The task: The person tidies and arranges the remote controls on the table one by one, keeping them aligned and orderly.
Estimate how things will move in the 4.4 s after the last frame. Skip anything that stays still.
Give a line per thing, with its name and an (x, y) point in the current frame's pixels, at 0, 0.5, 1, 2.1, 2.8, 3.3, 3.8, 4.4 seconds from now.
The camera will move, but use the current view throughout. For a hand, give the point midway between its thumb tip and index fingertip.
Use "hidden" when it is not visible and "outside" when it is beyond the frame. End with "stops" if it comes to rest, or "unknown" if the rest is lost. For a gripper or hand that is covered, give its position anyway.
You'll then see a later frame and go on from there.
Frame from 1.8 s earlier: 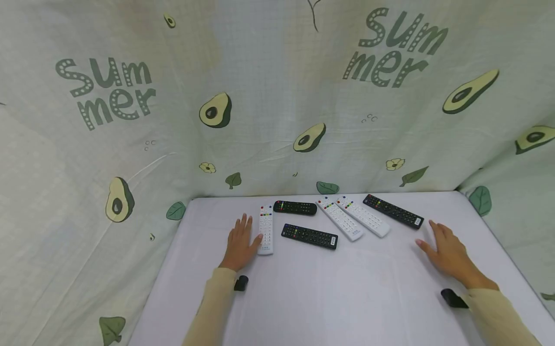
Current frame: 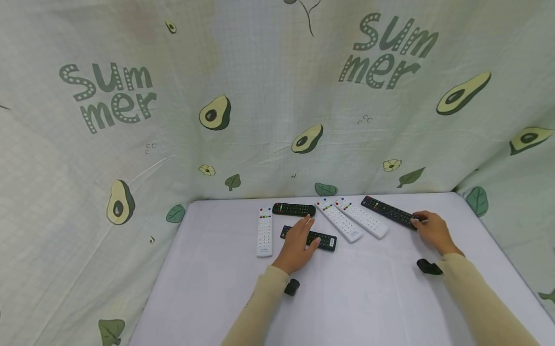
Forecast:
long black remote with red buttons: (391, 213) (392, 212) (393, 215) (406, 228) (418, 237) (425, 244) (429, 252) (426, 260)
right hand: (422, 220) (423, 221) (426, 223) (442, 237) (455, 249) (465, 259) (468, 265) (465, 268)

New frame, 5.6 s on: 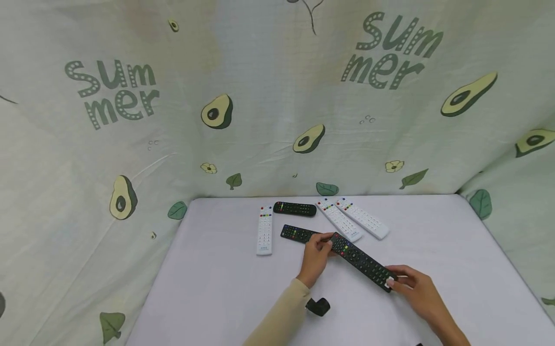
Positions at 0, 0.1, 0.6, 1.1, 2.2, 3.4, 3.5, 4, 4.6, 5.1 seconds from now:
long black remote with red buttons: (362, 262) (355, 264) (329, 274) (305, 285) (272, 294) (255, 294) (254, 293) (252, 292) stops
left hand: (336, 241) (330, 241) (308, 245) (290, 253) (264, 260) (253, 261) (252, 261) (251, 259) (252, 257) (252, 255)
right hand: (392, 279) (384, 282) (352, 294) (323, 307) (286, 317) (264, 314) (262, 314) (258, 310) stops

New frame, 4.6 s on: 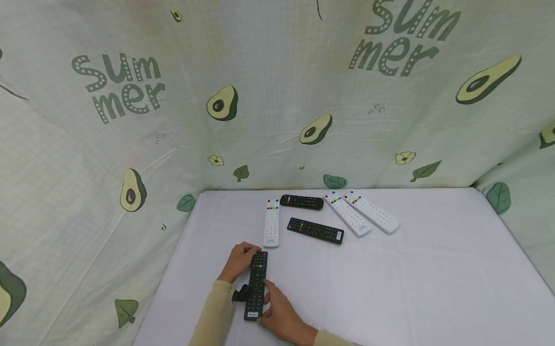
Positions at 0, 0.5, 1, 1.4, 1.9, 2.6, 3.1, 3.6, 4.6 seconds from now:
left hand: (258, 252) (258, 250) (255, 240) (256, 227) (259, 215) (261, 205) (260, 202) stops
right hand: (261, 306) (260, 302) (278, 268) (281, 252) (275, 240) (275, 240) (275, 241) (275, 242) (285, 246)

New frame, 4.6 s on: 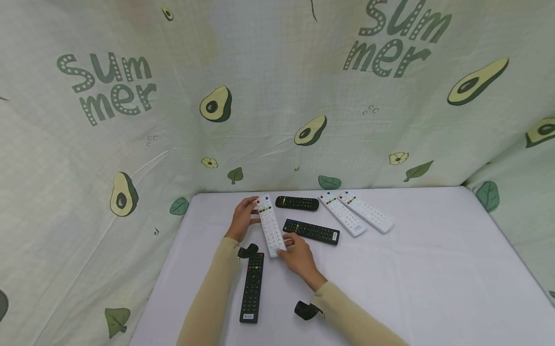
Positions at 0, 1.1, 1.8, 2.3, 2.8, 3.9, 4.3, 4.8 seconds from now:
white remote control: (271, 226) (280, 268) (280, 282) (278, 284) (277, 284) (276, 289) stops
left hand: (257, 201) (272, 234) (274, 245) (274, 246) (274, 248) (283, 233) (290, 225) (293, 224)
right hand: (281, 248) (291, 297) (287, 309) (286, 304) (284, 305) (316, 267) (341, 244) (338, 239)

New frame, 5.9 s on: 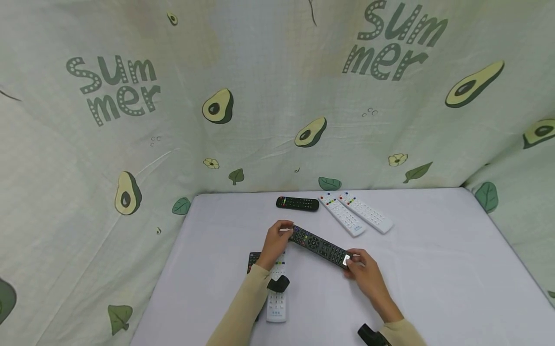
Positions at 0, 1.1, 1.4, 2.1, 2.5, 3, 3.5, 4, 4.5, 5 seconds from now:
black remote with white label: (321, 247) (313, 275) (311, 277) (306, 279) stops
left hand: (295, 229) (302, 240) (305, 242) (304, 243) (304, 244) (307, 247) (293, 226) (276, 210) (276, 205) (278, 205)
right hand: (351, 261) (328, 302) (326, 306) (314, 303) (311, 301) (309, 303) (319, 266) (321, 224) (319, 212) (317, 208)

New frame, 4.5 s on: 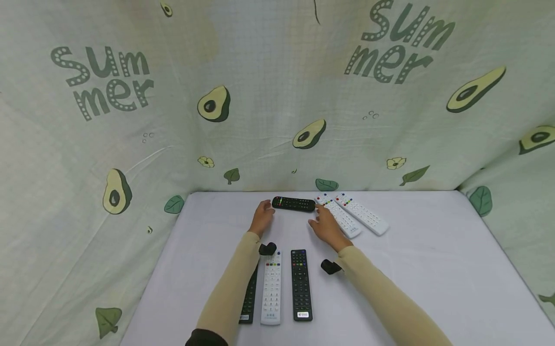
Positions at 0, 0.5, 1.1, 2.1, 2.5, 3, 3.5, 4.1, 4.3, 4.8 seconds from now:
short rounded black remote: (294, 204) (294, 204) (293, 210) (304, 229) (315, 242) (324, 258) (327, 270) (326, 280) stops
left hand: (272, 206) (274, 205) (273, 207) (283, 217) (296, 224) (308, 231) (319, 240) (324, 251) stops
right hand: (315, 214) (314, 209) (312, 213) (326, 238) (333, 256) (337, 275) (340, 289) (339, 302) stops

